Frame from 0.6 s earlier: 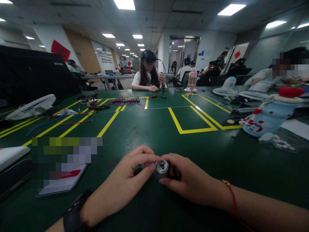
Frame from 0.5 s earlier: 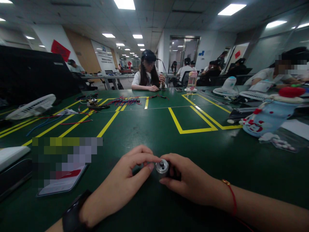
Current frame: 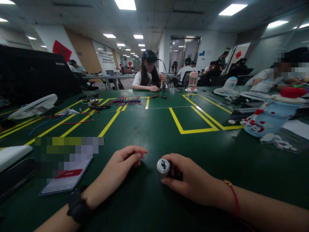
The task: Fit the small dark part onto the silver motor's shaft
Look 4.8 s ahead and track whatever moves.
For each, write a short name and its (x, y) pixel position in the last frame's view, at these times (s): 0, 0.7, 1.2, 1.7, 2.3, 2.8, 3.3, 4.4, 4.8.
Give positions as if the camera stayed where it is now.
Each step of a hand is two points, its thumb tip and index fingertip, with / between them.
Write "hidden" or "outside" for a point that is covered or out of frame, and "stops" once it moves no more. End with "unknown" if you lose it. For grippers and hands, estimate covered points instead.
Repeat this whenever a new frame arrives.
small dark metal gear: (163, 163) (163, 163) (163, 162) (152, 163) (152, 174) (151, 176) (151, 176) (158, 161) (164, 162)
left hand: (142, 154)/(148, 153) (145, 152)/(149, 150) (162, 162)/(167, 164) (151, 162)/(155, 164) (151, 175)/(155, 175) (138, 149)/(142, 146) (139, 157)/(146, 159) (155, 162)/(161, 160) (161, 163)/(171, 160)

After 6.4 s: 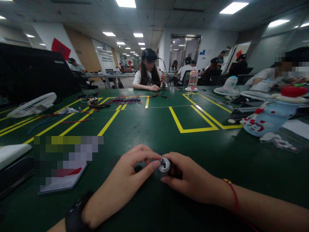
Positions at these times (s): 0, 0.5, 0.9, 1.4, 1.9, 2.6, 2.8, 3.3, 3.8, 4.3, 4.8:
small dark metal gear: (163, 162) (164, 160) (150, 166) (152, 174) (151, 175) (151, 175) (152, 168) (163, 161) stops
left hand: (158, 162)/(164, 161) (161, 160)/(168, 159) (150, 165)/(155, 166) (151, 175)/(157, 174) (140, 152)/(144, 150) (148, 178)/(153, 168) (151, 170)/(154, 168) (161, 162)/(171, 156) (147, 154)/(156, 150) (140, 150)/(146, 149) (151, 159)/(160, 158)

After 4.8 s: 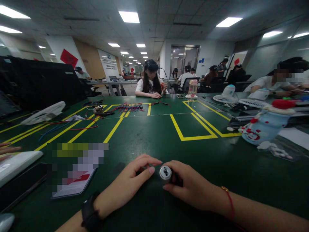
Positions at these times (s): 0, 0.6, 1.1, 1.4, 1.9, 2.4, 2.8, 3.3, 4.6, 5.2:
small dark metal gear: (166, 170) (166, 168) (153, 181) (153, 182) (152, 183) (152, 183) (152, 183) (160, 167) (165, 170) (165, 170)
left hand: (155, 166)/(163, 165) (166, 167)/(171, 166) (151, 181)/(157, 178) (151, 183)/(158, 181) (141, 157)/(148, 153) (141, 169)/(148, 167) (151, 191)/(153, 180) (158, 168)/(165, 164) (145, 159)/(149, 156) (163, 172)/(170, 166)

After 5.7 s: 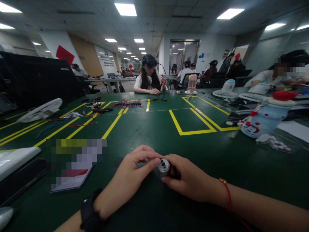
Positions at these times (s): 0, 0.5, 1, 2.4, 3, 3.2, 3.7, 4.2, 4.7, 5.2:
small dark metal gear: (161, 159) (155, 174) (154, 176) (162, 159) (163, 163) (163, 163) (163, 163) (163, 163) (164, 162) (155, 171)
left hand: (159, 159)/(165, 160) (155, 175)/(160, 174) (148, 161)/(154, 158) (156, 159)/(164, 156) (155, 160)/(164, 159) (149, 157)/(155, 156) (144, 153)/(148, 151) (156, 161)/(161, 157) (163, 161)/(169, 162) (153, 172)/(160, 168)

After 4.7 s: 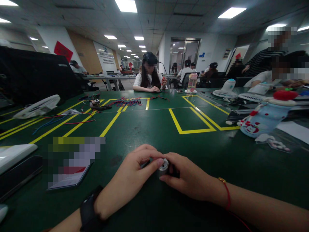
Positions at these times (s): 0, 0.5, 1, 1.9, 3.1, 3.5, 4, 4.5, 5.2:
small dark metal gear: (163, 160) (153, 169) (161, 162) (161, 162) (161, 162) (161, 162) (161, 162) (162, 159) (152, 173)
left hand: (162, 159)/(168, 161) (152, 170)/(159, 167) (150, 168)/(157, 164) (152, 179)/(153, 173) (147, 156)/(155, 155) (142, 152)/(147, 148) (154, 159)/(163, 159) (160, 159)/(164, 161) (152, 174)/(156, 174)

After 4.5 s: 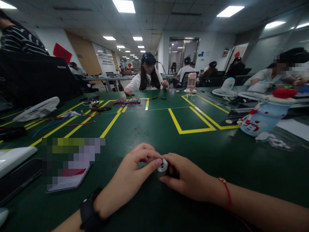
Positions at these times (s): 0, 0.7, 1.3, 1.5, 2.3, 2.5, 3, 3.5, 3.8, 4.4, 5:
small dark metal gear: (162, 160) (152, 174) (152, 175) (152, 175) (152, 175) (153, 165) (162, 161) (162, 163) (162, 163) (162, 163) (162, 160)
left hand: (160, 160)/(163, 162) (152, 174)/(156, 175) (141, 151)/(144, 148) (140, 152)/(145, 149) (152, 179)/(154, 173) (151, 166)/(155, 166) (158, 162)/(168, 156) (146, 154)/(150, 154) (143, 151)/(147, 151) (148, 159)/(151, 155) (160, 160)/(164, 161)

